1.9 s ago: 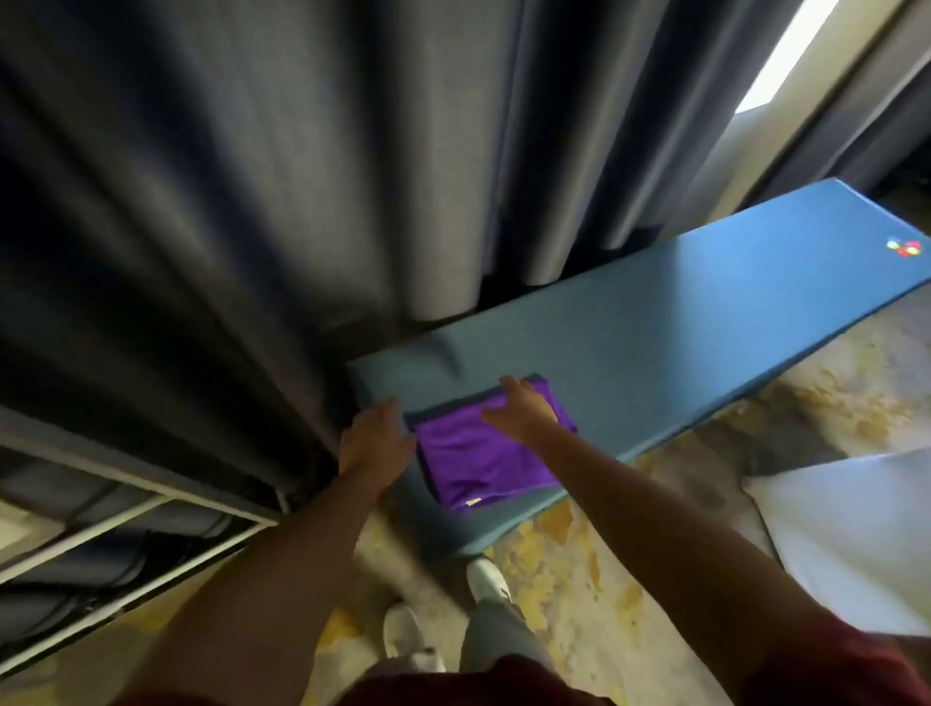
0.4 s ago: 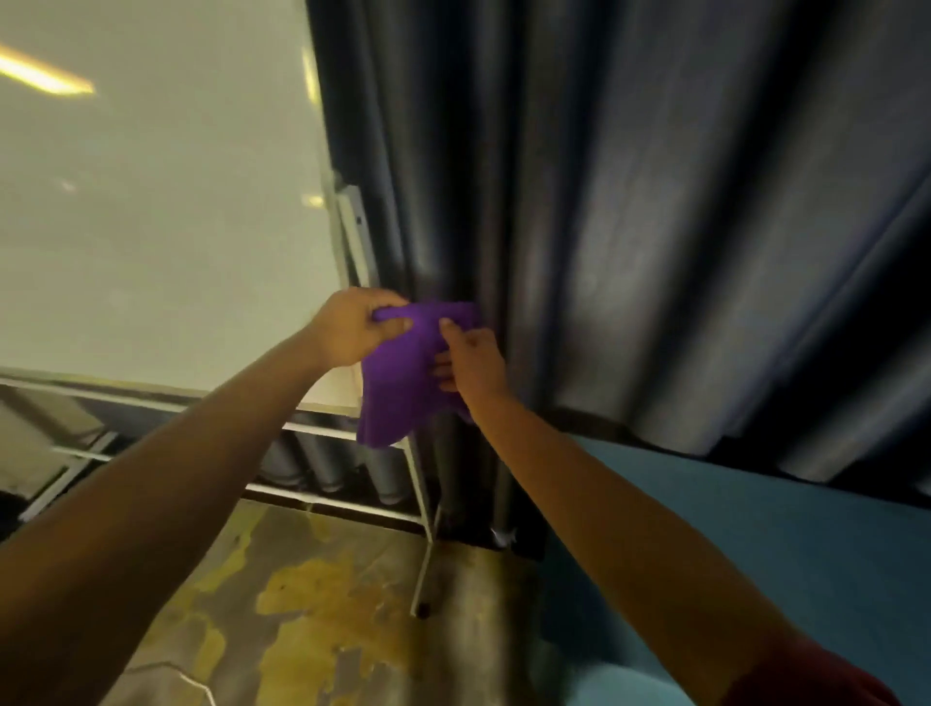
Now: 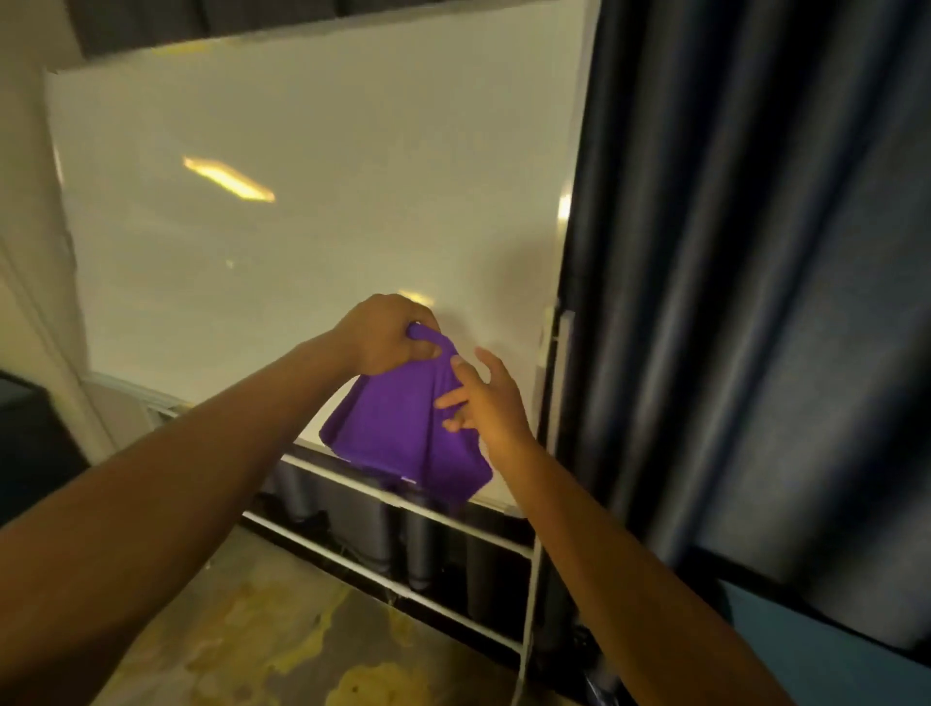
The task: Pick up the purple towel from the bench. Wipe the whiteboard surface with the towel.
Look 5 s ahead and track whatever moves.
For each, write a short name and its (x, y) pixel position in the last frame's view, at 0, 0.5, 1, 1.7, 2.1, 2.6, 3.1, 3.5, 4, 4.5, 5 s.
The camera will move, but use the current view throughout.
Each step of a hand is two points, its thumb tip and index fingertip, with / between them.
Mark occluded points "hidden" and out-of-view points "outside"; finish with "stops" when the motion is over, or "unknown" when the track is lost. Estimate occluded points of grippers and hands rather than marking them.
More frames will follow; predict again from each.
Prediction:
purple towel: (406, 418) (167, 303) (17, 230) (27, 147) (67, 100) (68, 71) (46, 78) (43, 91) (43, 90) (12, 74) outside
left hand: (436, 348)/(435, 339) (180, 243)/(174, 237) (18, 198)/(28, 199) (21, 209)/outside (83, 209)/(39, 147) (99, 227)/(81, 178) (91, 226)/(86, 185) (91, 223)/(92, 185) (99, 212)/(91, 172) (82, 208)/(75, 170) (64, 193)/(47, 153)
right hand: (453, 361)/(468, 352) (206, 244)/(216, 264) (89, 197)/(83, 208) (59, 103)/(54, 96) (73, 44)/(71, 42) (66, 34)/(69, 33) (33, 41)/(43, 40) (32, 86)/(43, 59) (40, 73)/(39, 58) (8, 52)/(7, 38) outside

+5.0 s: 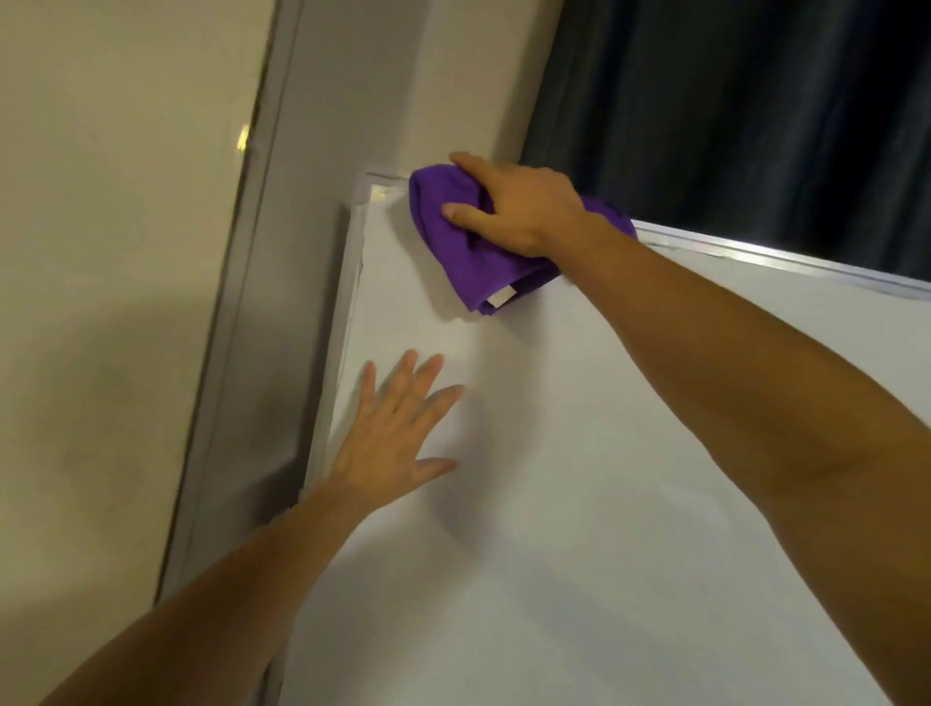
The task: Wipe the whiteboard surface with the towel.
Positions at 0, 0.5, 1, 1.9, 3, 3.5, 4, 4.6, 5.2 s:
purple towel: (499, 239) (380, 215) (466, 231) (844, 314) outside outside outside outside outside
left hand: (457, 463)/(452, 380) (493, 441)/(495, 362) (552, 445)/(550, 378) (670, 480)/(664, 415) (852, 517)/(872, 463) outside outside outside outside
right hand: (448, 201)/(456, 150) (329, 161)/(332, 146) (429, 178)/(421, 153) (816, 261)/(793, 229) outside outside outside outside outside

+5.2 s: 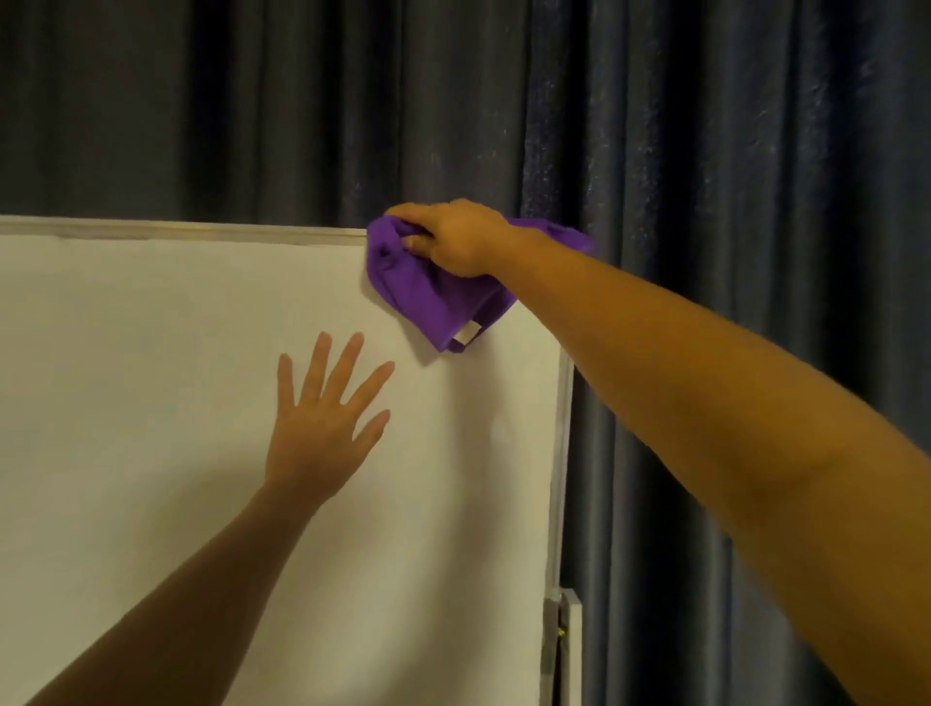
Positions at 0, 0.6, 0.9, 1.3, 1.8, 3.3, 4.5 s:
purple towel: (451, 280) (569, 270) (562, 270) (542, 271) (537, 276) (525, 422) (542, 635)
left hand: (381, 408)/(379, 354) (389, 406)/(392, 358) (414, 383)/(409, 342) (477, 317)/(446, 270) (475, 324)/(452, 275) (452, 413)/(450, 365) (454, 413)/(421, 373)
right hand: (403, 240)/(389, 215) (538, 247)/(500, 228) (541, 237)/(508, 222) (527, 228)/(507, 220) (563, 247)/(563, 226) (542, 394)/(546, 366) (562, 610)/(554, 590)

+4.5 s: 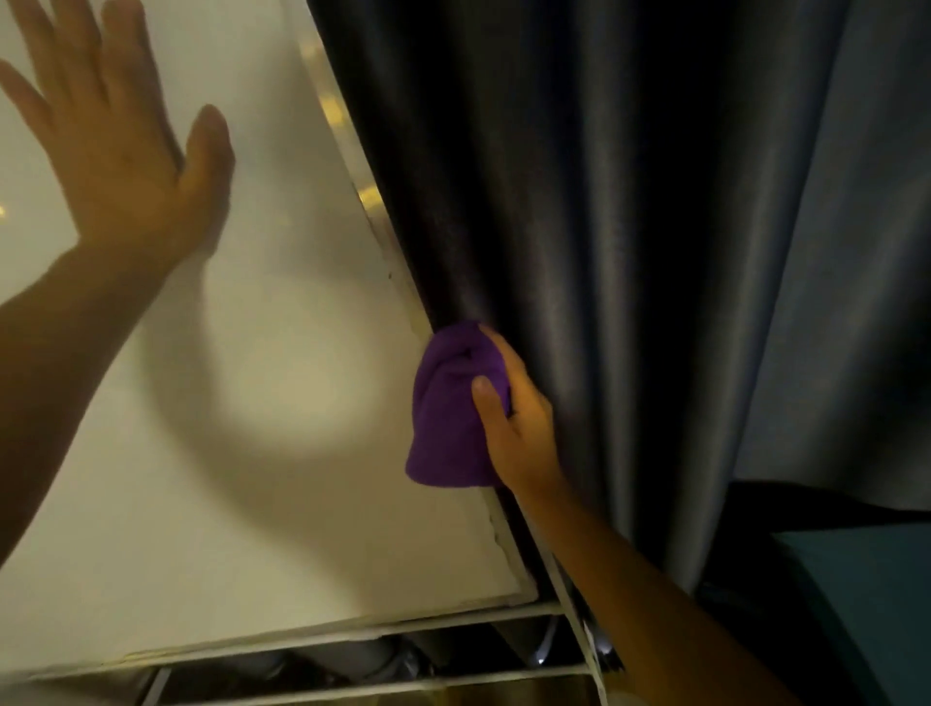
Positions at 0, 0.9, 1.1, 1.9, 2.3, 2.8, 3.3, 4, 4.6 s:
purple towel: (457, 408) (476, 503) (487, 505) (479, 473) (458, 423) (489, 478) (543, 544) (458, 545) (460, 551)
left hand: (208, 111)/(112, 39) (313, 294)/(209, 207) (338, 312)/(237, 217) (371, 342)/(326, 273) (373, 332)/(328, 268) (372, 327)/(325, 265) (374, 322)/(319, 265) (337, 423)/(333, 366) (384, 465)/(382, 392)
right hand: (475, 379)/(484, 345) (485, 483)/(498, 455) (494, 485)/(506, 464) (486, 448)/(496, 390) (441, 371)/(460, 323) (493, 436)/(497, 404) (549, 490)/(540, 500) (475, 509)/(486, 495) (472, 521)/(499, 494)

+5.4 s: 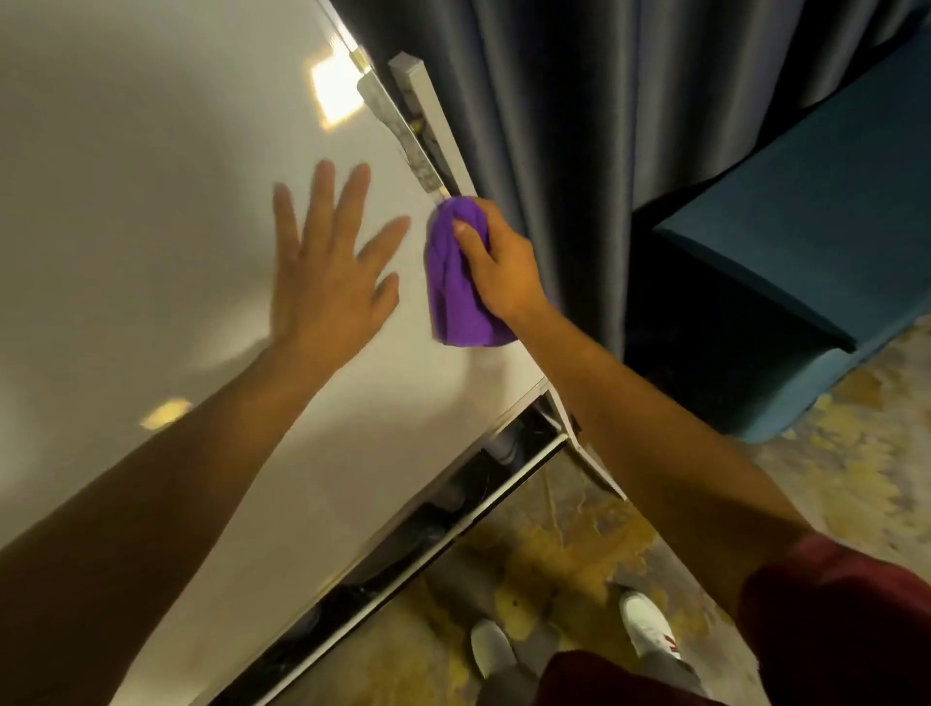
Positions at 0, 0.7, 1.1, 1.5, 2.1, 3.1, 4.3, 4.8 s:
purple towel: (464, 277) (530, 395) (518, 401) (487, 423) (506, 405) (389, 524) (275, 614) (203, 692)
left hand: (401, 273)/(394, 188) (432, 377)/(453, 306) (433, 380)/(452, 308) (431, 379)/(450, 306) (437, 368)/(455, 298) (291, 498)/(320, 440) (236, 614)/(262, 553) outside/(72, 694)
right hand: (464, 221)/(462, 205) (544, 365)/(546, 352) (536, 390)/(546, 376) (512, 410)/(530, 399) (534, 388)/(559, 372) (413, 514)/(432, 508) (299, 609)/(326, 582) (226, 682)/(252, 649)

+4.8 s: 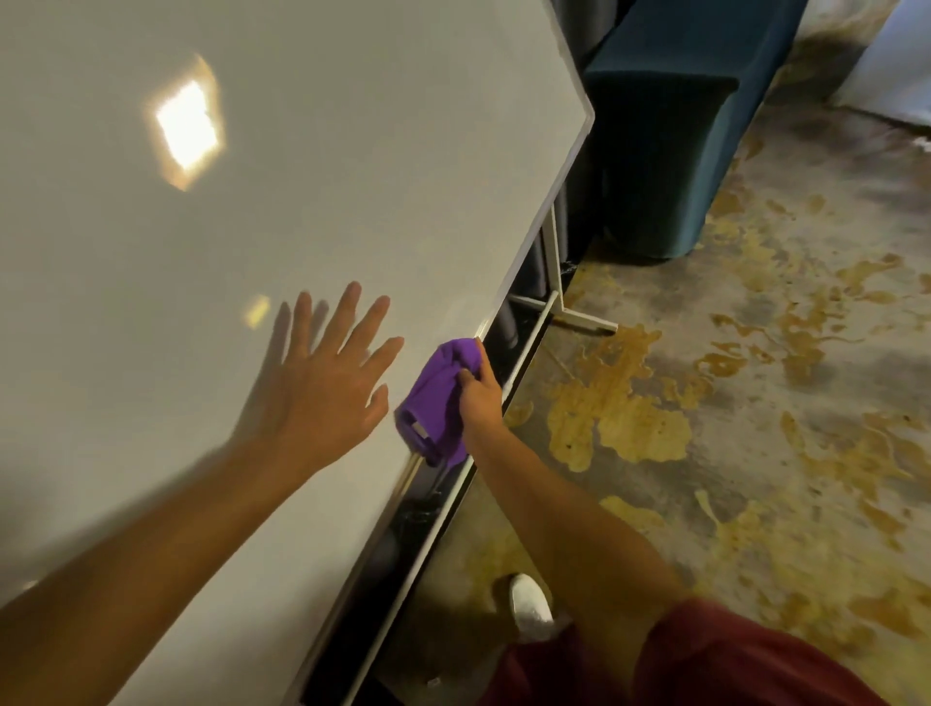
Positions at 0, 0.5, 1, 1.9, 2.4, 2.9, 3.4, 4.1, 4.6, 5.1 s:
purple towel: (438, 402) (434, 407) (357, 530) (303, 613) (335, 648) outside outside outside outside outside
left hand: (383, 378)/(390, 320) (350, 396)/(354, 337) (356, 402)/(359, 337) (146, 650)/(141, 574) (144, 663)/(153, 577) outside/(122, 675) outside outside outside outside
right hand: (461, 372)/(466, 350) (454, 383)/(465, 359) (389, 501)/(404, 472) (334, 580)/(353, 541) (367, 619)/(378, 579) outside/(310, 687) outside outside/(432, 680) outside/(305, 696) outside

